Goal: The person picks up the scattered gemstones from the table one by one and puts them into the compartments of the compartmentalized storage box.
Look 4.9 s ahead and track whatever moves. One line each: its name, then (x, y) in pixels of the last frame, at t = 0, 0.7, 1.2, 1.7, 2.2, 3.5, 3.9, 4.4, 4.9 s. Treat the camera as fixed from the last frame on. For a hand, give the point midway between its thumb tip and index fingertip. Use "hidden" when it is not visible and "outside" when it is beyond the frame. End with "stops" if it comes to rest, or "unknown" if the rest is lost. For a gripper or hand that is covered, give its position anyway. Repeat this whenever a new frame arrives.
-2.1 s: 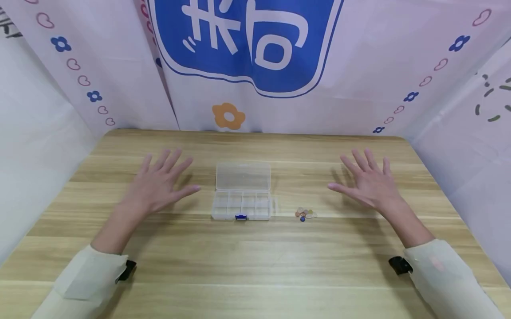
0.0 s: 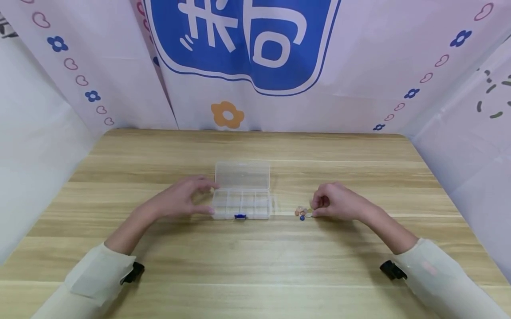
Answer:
small clear gemstone: (312, 214) (316, 203) (313, 197) (305, 190) (295, 188) (273, 189) (268, 190) (262, 190) (255, 191)
right hand: (306, 212) (311, 206) (308, 199) (300, 191) (289, 189) (267, 190) (261, 191) (255, 191) (249, 192)

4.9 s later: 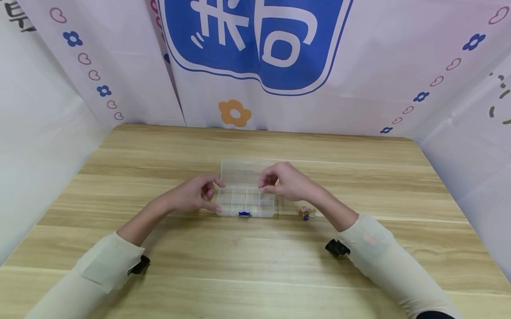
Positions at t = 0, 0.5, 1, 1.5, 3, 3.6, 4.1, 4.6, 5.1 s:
small clear gemstone: (260, 190) (255, 190) (248, 191) (242, 191) (229, 191) hidden hidden hidden hidden
right hand: (254, 190) (250, 191) (241, 191) (237, 191) (224, 192) (227, 191) (247, 190) (263, 186) (269, 183)

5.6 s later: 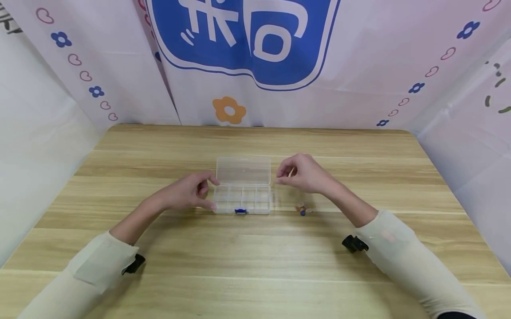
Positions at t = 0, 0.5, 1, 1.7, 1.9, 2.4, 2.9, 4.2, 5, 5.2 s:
pale yellow gemstone: hidden hidden hidden hidden (296, 202) (296, 197) (293, 196) (279, 188) (268, 184) (266, 184)
right hand: (270, 181) (287, 192) (289, 202) (289, 203) (290, 205) (290, 201) (287, 197) (272, 189) (262, 185) (261, 185)

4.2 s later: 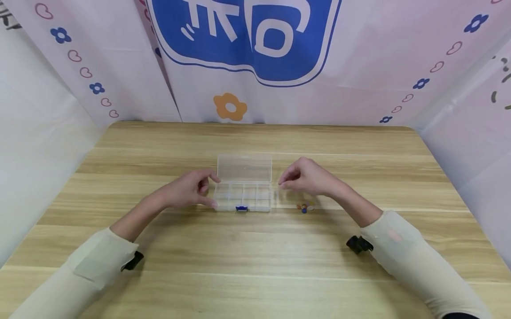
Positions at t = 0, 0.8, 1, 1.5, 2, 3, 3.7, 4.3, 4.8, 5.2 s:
pale yellow gemstone: (280, 186) (269, 181) (268, 182) (263, 182) (258, 181) (248, 185) (234, 191) (224, 193) (221, 195) hidden
right hand: (274, 186) (263, 182) (262, 182) (258, 182) (254, 181) (242, 185) (228, 191) (217, 193) (215, 195) (227, 191)

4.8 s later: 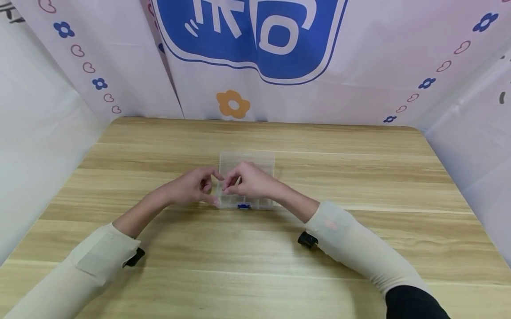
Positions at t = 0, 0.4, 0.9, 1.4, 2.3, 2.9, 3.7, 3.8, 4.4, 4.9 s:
pale pink gemstone: hidden hidden hidden hidden hidden (308, 202) (308, 200) (308, 201) (301, 190) (289, 182)
right hand: (218, 193) (230, 189) (253, 186) (265, 188) (282, 186) (296, 193) (301, 201) (301, 200) (296, 192) (284, 185)

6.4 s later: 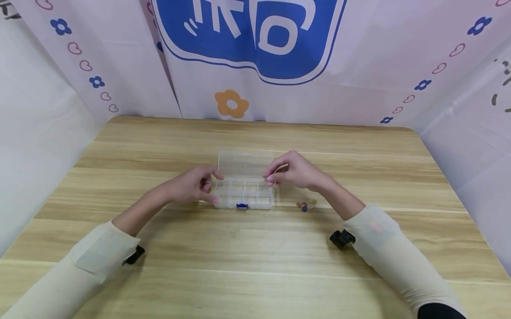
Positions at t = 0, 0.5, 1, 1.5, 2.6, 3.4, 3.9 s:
pale pink gemstone: (266, 179) (261, 180) (255, 179) (250, 181) (241, 183) (236, 184) hidden
right hand: (261, 179) (255, 179) (249, 180) (244, 182) (234, 183) (230, 184) (240, 182)

